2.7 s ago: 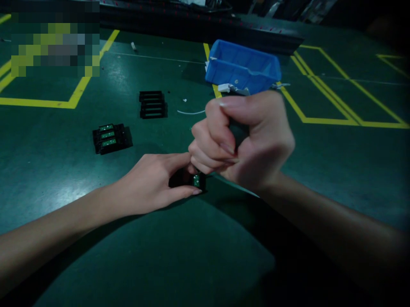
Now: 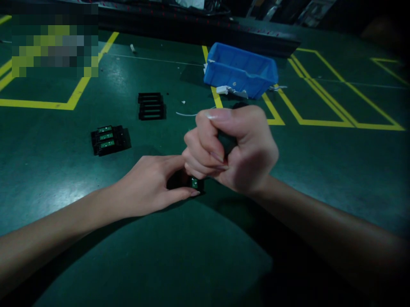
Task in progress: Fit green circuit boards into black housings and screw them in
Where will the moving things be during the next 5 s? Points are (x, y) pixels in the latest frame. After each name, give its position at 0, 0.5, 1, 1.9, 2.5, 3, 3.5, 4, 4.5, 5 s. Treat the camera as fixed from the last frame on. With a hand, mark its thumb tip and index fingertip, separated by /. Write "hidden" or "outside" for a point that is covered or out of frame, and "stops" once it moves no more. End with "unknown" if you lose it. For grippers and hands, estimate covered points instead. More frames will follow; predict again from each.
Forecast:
dark green-handled screwdriver: (227, 143) (229, 141) (225, 144) (225, 144) (223, 149) (235, 135) (226, 141) stops
right hand: (194, 114)/(234, 159) (193, 112)/(236, 158) (190, 110)/(232, 161) (191, 113)/(232, 161) (185, 118)/(228, 161) (199, 103)/(243, 152) (191, 111)/(234, 158) stops

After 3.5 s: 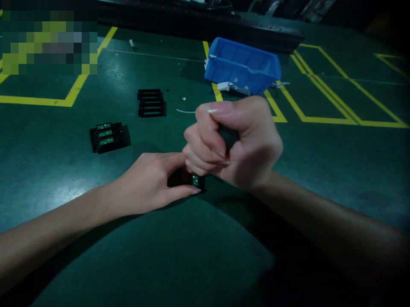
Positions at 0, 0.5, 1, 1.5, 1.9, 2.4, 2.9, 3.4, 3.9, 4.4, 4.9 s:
dark green-handled screwdriver: (228, 136) (228, 137) (227, 137) (227, 137) (228, 137) (225, 137) (230, 136) (230, 134) (226, 138) (229, 138) (221, 144)
right hand: (192, 106)/(237, 154) (190, 105)/(236, 152) (194, 105)/(238, 153) (192, 105)/(234, 153) (193, 105)/(238, 152) (192, 105)/(236, 152) (203, 101)/(238, 152) (202, 97)/(235, 149) (194, 108)/(234, 153) (195, 109)/(239, 156) (186, 109)/(222, 146)

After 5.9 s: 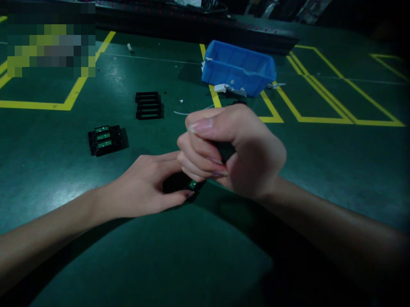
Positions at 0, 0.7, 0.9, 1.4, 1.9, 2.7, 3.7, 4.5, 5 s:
dark green-handled screwdriver: (224, 151) (221, 153) (216, 150) (218, 145) (221, 144) (220, 145) (220, 153) (222, 150) (223, 154)
left hand: (189, 193)/(198, 180) (185, 201)/(191, 187) (186, 205)/(193, 192) (185, 208)/(199, 190) stops
right hand: (177, 126)/(227, 154) (180, 117)/(214, 158) (181, 116)/(211, 156) (183, 108)/(218, 154) (184, 109)/(222, 152) (183, 108)/(218, 152) (187, 118)/(214, 158) (183, 115)/(221, 159) (189, 118)/(221, 162)

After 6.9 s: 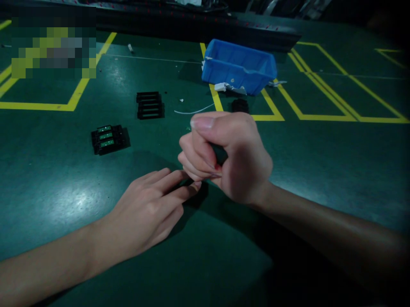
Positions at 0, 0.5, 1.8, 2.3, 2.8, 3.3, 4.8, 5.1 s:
dark green-handled screwdriver: hidden (229, 142) (223, 149) (220, 150) (217, 151) (229, 138) (217, 146) (225, 150)

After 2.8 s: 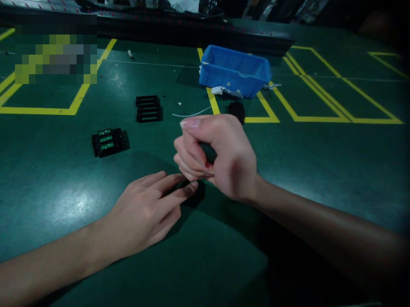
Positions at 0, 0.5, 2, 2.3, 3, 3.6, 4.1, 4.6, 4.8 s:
dark green-handled screwdriver: (209, 153) (219, 141) (209, 148) (215, 152) (212, 154) (212, 155) (212, 155) (204, 158) (207, 156)
left hand: (178, 203)/(194, 191) (177, 204)/(193, 188) (179, 200)/(192, 190) (178, 199)/(192, 192) (178, 199)/(193, 192) (178, 198)/(194, 191) (178, 199)/(193, 193) (178, 199)/(185, 200) (178, 198)/(187, 200)
right hand: (174, 121)/(207, 164) (181, 106)/(227, 153) (178, 125)/(210, 157) (182, 119)/(214, 160) (180, 125)/(209, 160) (180, 127)/(207, 162) (182, 126)/(205, 161) (169, 129)/(197, 160) unknown

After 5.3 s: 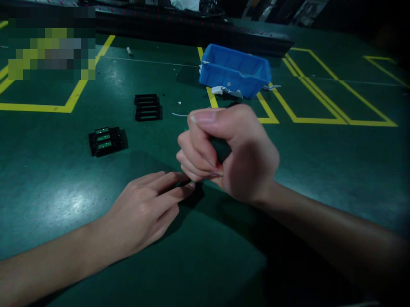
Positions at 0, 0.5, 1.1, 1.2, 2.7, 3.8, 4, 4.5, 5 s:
dark green-handled screwdriver: (221, 149) (214, 153) (214, 153) (212, 154) (219, 152) (213, 166) (222, 153) (220, 151) (218, 152)
right hand: (180, 119)/(221, 162) (178, 123)/(213, 161) (178, 123)/(211, 163) (178, 124)/(210, 163) (182, 115)/(219, 164) (176, 131)/(212, 168) (186, 118)/(229, 164) (182, 118)/(221, 165) (182, 124)/(218, 164)

